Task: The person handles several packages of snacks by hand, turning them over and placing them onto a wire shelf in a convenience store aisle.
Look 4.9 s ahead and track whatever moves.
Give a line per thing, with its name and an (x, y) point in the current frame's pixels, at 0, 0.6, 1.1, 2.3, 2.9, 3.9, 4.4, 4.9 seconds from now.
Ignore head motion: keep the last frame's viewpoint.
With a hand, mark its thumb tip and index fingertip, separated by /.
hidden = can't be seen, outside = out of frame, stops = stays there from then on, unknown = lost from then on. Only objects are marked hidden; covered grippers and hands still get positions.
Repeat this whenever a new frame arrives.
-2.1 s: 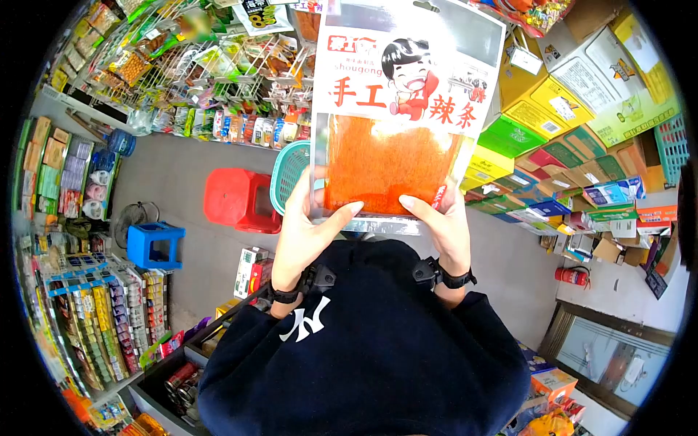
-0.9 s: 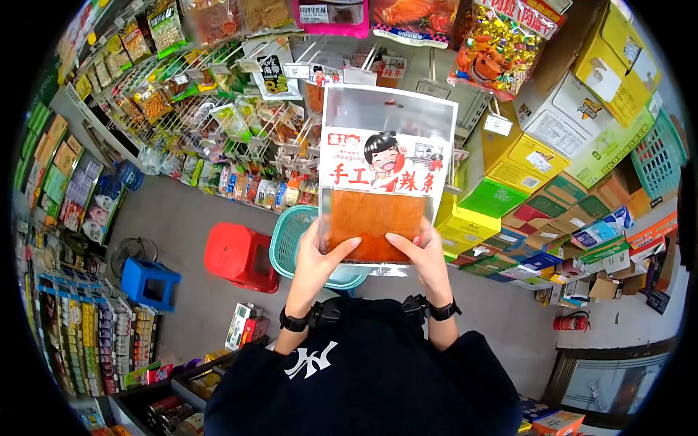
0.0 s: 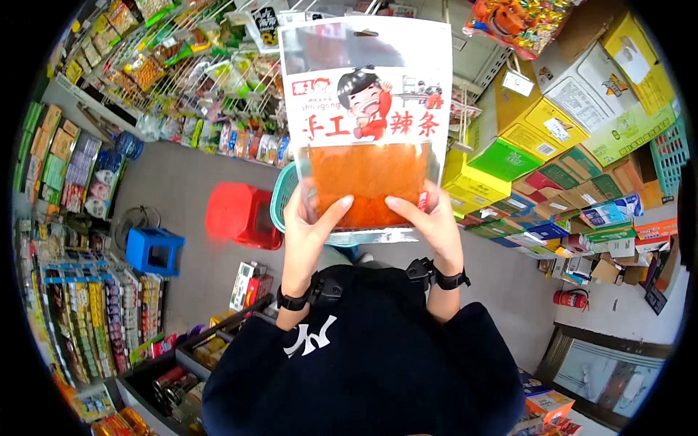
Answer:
clear packet of orange spicy strips: (366, 131) (391, 157) (395, 162) (379, 164) (362, 153) (421, 162) (430, 187) (422, 210)
left hand: (349, 197)/(338, 174) (341, 212)/(342, 192) (342, 222)/(346, 202) (329, 208)/(337, 198) (324, 211)/(327, 196) (387, 259)/(398, 225) (356, 260)/(347, 229) (364, 279)/(357, 263)
right hand: (396, 196)/(394, 183) (417, 218)/(412, 199) (409, 240)/(410, 221) (397, 227)/(397, 215) (415, 210)/(442, 173) (406, 221)/(408, 196) (442, 248)/(448, 214) (442, 267)/(445, 236)

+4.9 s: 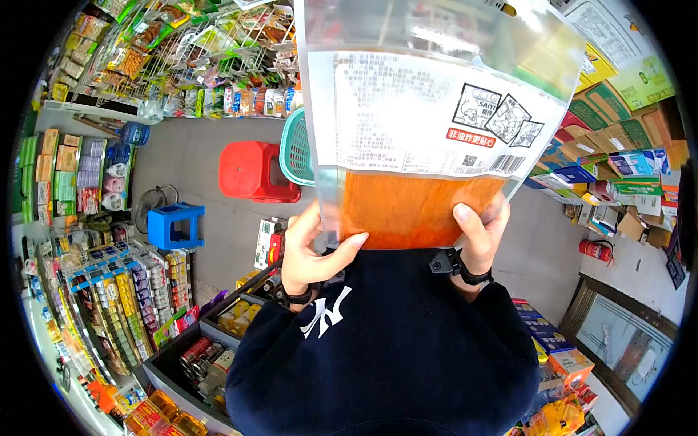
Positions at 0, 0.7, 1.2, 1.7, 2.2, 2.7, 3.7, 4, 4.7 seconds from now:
clear packet of orange spicy strips: (425, 142) (391, 158) (371, 171) (408, 121) (385, 101) (411, 99) (404, 99) (372, 99) (406, 94)
left hand: (361, 232)/(350, 213) (344, 205)/(320, 163) (330, 180)/(311, 150) (350, 205)/(343, 174) (340, 206)/(327, 176) (370, 215)/(350, 165) (366, 210)/(349, 160) (347, 209)/(328, 165) (370, 203)/(350, 155)
right hand: (457, 212)/(458, 173) (429, 204)/(429, 195) (409, 205)/(409, 196) (435, 176)/(436, 152) (416, 221)/(424, 158) (432, 211)/(444, 164) (434, 194)/(434, 157) (411, 189)/(411, 153) (431, 209)/(447, 153)

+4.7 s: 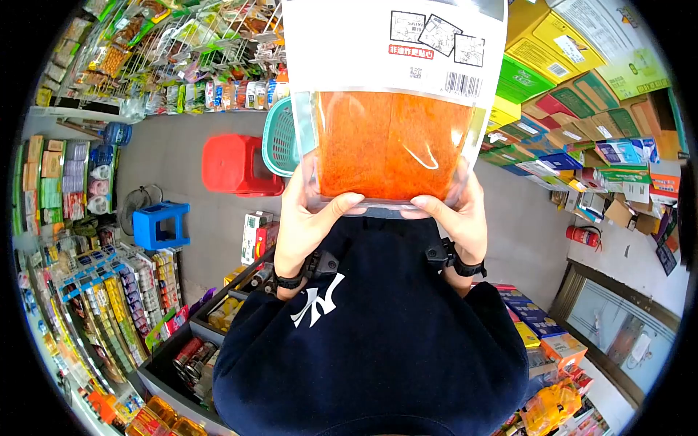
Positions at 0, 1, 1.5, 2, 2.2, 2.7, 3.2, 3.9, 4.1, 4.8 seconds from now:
clear packet of orange spicy strips: (393, 78) (370, 85) (348, 72) (403, 79) (402, 81) (374, 82) (341, 57) (308, 26) (303, 25) (322, 1)
left hand: (357, 191)/(335, 142) (336, 191)/(319, 148) (331, 163)/(315, 134) (385, 205)/(394, 170) (350, 169)/(321, 124) (323, 156)/(305, 125) (297, 125)/(282, 98) (267, 82)/(261, 61) (264, 76)/(259, 56) (274, 43)/(271, 29)
right hand: (420, 196)/(436, 139) (414, 182)/(412, 141) (374, 177)/(390, 116) (411, 137)/(412, 115) (417, 139)/(419, 116) (398, 136)/(398, 114) (366, 99)/(372, 76) (327, 60)/(337, 44) (320, 57)/(329, 43) (328, 29)/(339, 18)

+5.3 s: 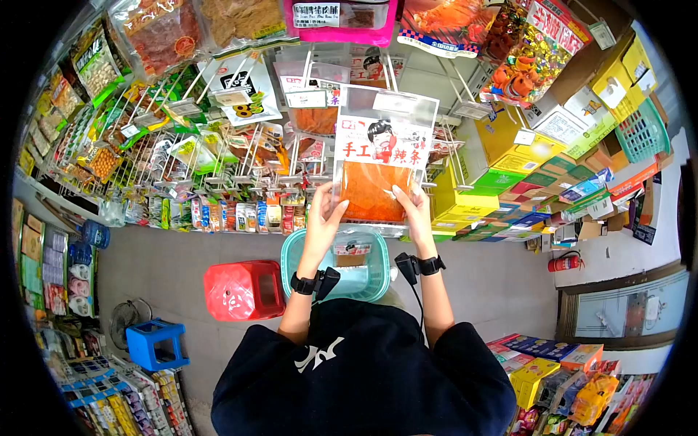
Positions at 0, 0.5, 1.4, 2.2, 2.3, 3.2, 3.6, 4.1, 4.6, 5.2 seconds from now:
clear packet of orange spicy strips: (381, 155) (383, 147) (381, 123) (377, 99) stops
left hand: (347, 202)/(337, 183) (349, 194)/(339, 176) (351, 175)/(348, 172) (350, 137)/(347, 137) (350, 132)/(347, 133) (340, 141)/(341, 139) (322, 206)/(324, 200) (296, 279)/(294, 276) (308, 293)/(303, 284) (301, 296)/(296, 284)
right hand: (397, 189)/(397, 174) (399, 180)/(399, 167) (400, 173)/(397, 167) (396, 135)/(391, 133) (396, 130)/(392, 128) (394, 136)/(399, 125) (406, 173)/(399, 166) (384, 267)/(384, 260) (378, 277)/(380, 267) (374, 262)/(376, 254)

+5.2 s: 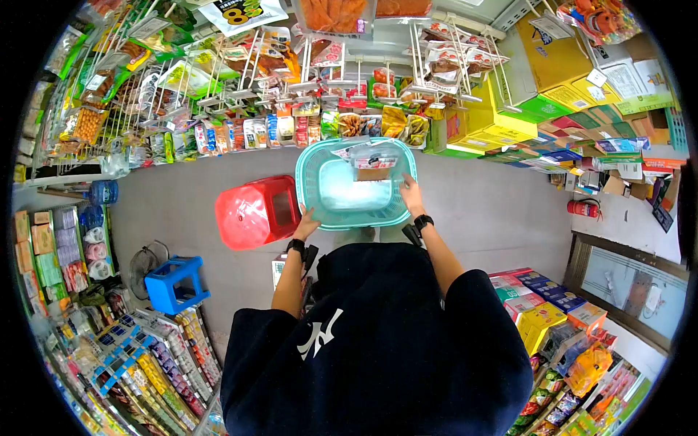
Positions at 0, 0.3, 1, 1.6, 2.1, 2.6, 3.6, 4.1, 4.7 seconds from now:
clear packet of orange spicy strips: (373, 165) (373, 165) (373, 165) (373, 165) (371, 164) (372, 163) (376, 171) (427, 150) (450, 126)
right hand: (402, 181)/(404, 171) (397, 165)/(400, 162) (386, 161)/(392, 155) (383, 160)/(388, 157) (385, 154)/(386, 157) (386, 157)/(392, 155) (403, 161)/(402, 165) (482, 181)/(477, 152) (457, 230)/(461, 202)

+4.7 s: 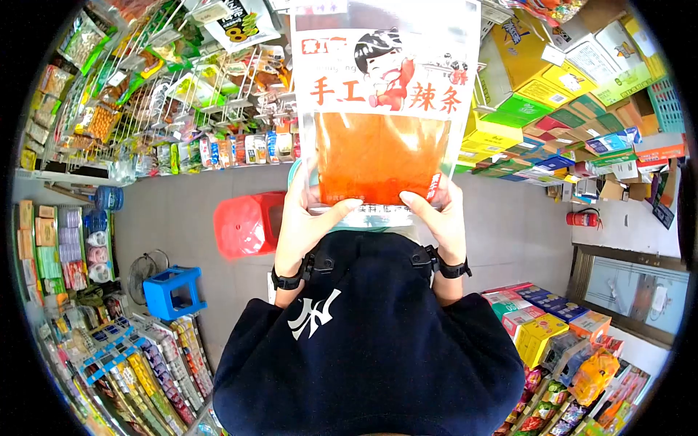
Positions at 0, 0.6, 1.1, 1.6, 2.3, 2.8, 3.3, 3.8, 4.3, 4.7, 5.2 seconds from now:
clear packet of orange spicy strips: (384, 98) (364, 108) (359, 120) (353, 123) (363, 152) (381, 159) (378, 158) (371, 157) (367, 154) (365, 151) (371, 149)
left hand: (355, 197)/(322, 146) (339, 204)/(319, 164) (334, 199)/(319, 166) (327, 203)/(314, 168) (345, 208)/(329, 173) (360, 204)/(349, 174) (355, 194)/(343, 175) (320, 188)/(320, 165) (316, 190)/(314, 165) (310, 188)/(310, 164) (316, 186)/(316, 164)
right hand: (405, 193)/(407, 168) (379, 201)/(388, 162) (369, 203)/(370, 184) (373, 198)/(374, 179) (381, 211)/(382, 191) (388, 205)/(391, 187) (396, 193)/(394, 182) (418, 192)/(421, 165) (420, 189)/(420, 164) (423, 194)/(424, 165) (423, 194)/(424, 165)

